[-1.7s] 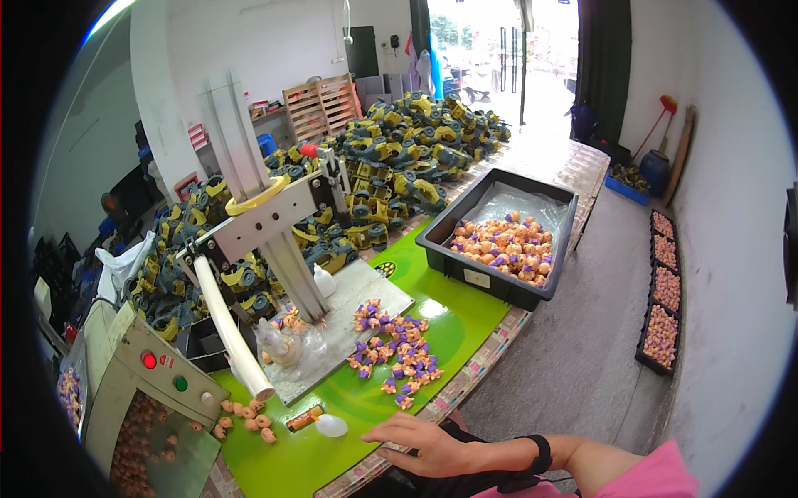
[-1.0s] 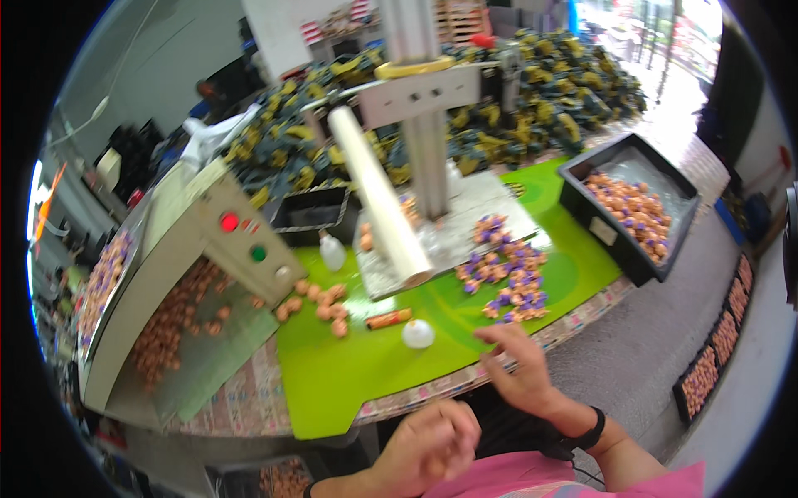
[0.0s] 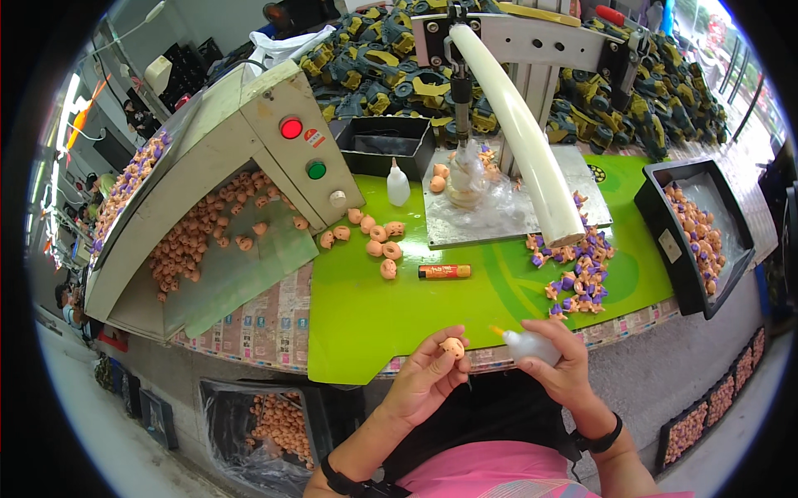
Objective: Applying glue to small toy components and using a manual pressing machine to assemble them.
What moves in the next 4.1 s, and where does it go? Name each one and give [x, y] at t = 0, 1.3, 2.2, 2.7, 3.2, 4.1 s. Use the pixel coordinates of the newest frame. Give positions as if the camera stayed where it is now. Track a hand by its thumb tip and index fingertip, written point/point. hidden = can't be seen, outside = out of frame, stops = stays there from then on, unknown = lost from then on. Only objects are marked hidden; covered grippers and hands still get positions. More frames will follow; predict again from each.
white glue bottle with yellow nozzle: [531, 347] [536, 363] [472, 296] stops
peach doll head: [453, 349] [467, 346] [447, 346] [472, 358] [484, 361] [485, 365]
left hand: [445, 351]/[459, 330] [459, 352]/[468, 333] [443, 358]/[440, 332] [461, 365]/[469, 345] [474, 367]/[484, 348] [479, 376]/[482, 356]
right hand: [513, 365]/[526, 327] [515, 376]/[538, 350] [472, 316]/[483, 284] [553, 319]/[551, 311] [515, 355]/[506, 340] [503, 358]/[500, 346]

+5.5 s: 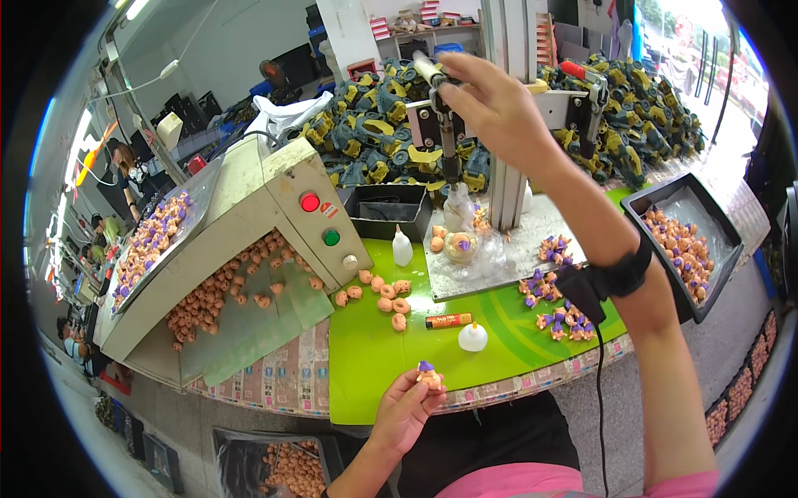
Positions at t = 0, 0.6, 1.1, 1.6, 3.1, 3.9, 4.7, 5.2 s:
white glue bottle with yellow nozzle: [473, 337] [473, 337] [473, 337] [473, 337] [473, 337] [473, 337] [479, 343] [522, 364]
long white press lever: [428, 71] [495, 203] stops
peach doll head: [429, 382] [408, 345] [453, 261] [456, 244] hidden hidden hidden hidden
purple and peach doll body: [425, 369] [402, 333] [445, 250] [458, 238] hidden hidden hidden hidden
assembled purple and peach doll: [463, 244] [460, 245] [693, 247] hidden hidden hidden hidden hidden
handful of peach doll heads: hidden hidden hidden hidden [335, 289] [383, 302] [419, 395] [448, 405]
peach doll head: hidden hidden hidden hidden hidden hidden [426, 363] [462, 364]
left hand: [422, 383]/[427, 371] [402, 350]/[405, 336] [452, 263]/[455, 260] [462, 249]/[453, 242] [393, 298]/[373, 272] [392, 311]/[388, 294] [412, 365]/[435, 358] [453, 370]/[463, 359]
right hand: [444, 91]/[440, 60] [475, 265]/[466, 252] [694, 252]/[700, 239] [538, 211]/[532, 182] [520, 358]/[519, 326] [520, 369]/[515, 347] [475, 359]/[478, 331] [506, 380]/[524, 353]

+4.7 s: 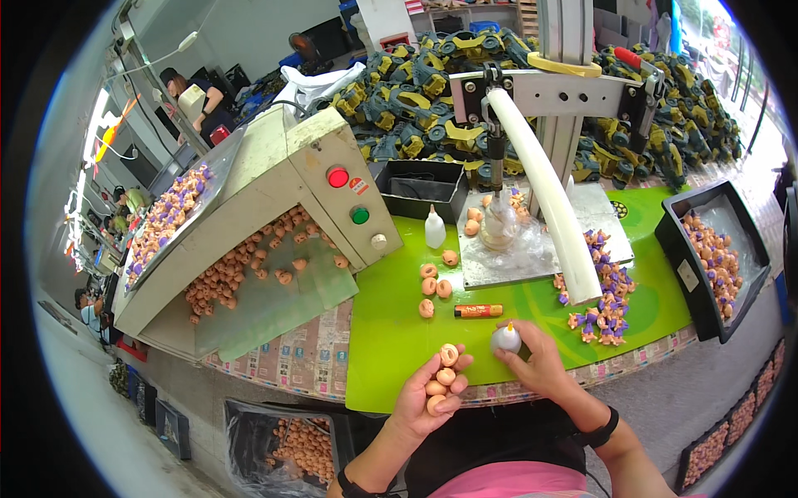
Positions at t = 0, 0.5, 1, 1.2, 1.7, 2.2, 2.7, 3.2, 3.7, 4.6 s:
white glue bottle with yellow nozzle: [506, 339] [549, 367] [542, 369] [545, 368] [556, 366] [513, 332] stops
long white press lever: [547, 193] [547, 193] [547, 193] [547, 193] [547, 193] [547, 193] [547, 193] [547, 193] [547, 193] [488, 18]
handful of peach doll heads: [439, 388] [468, 401] [467, 403] [467, 403] [468, 403] [461, 405] [460, 404] [477, 415] [485, 392] [449, 410]
peach doll head: [449, 355] [486, 358] [488, 358] [488, 360] [485, 360] [477, 360] [476, 363] [503, 377] [507, 387] [471, 373]
purple and peach doll body: hidden hidden hidden hidden hidden hidden [562, 282] [525, 379] [521, 386] [467, 358]
left hand: [435, 356]/[459, 350] [477, 364]/[488, 353] [478, 366]/[491, 357] [479, 365]/[490, 355] [479, 370]/[486, 352] [470, 372]/[477, 352] [469, 371]/[476, 355] [492, 383]/[506, 367] [501, 391]/[507, 381] [464, 376]/[474, 366]
right hand: [500, 353]/[506, 324] [530, 381]/[552, 354] [524, 385]/[544, 360] [525, 384]/[548, 359] [536, 377]/[556, 360] [505, 347]/[517, 319] [555, 303]/[555, 291] [528, 387]/[528, 372] [530, 397]/[523, 385] [481, 22]/outside

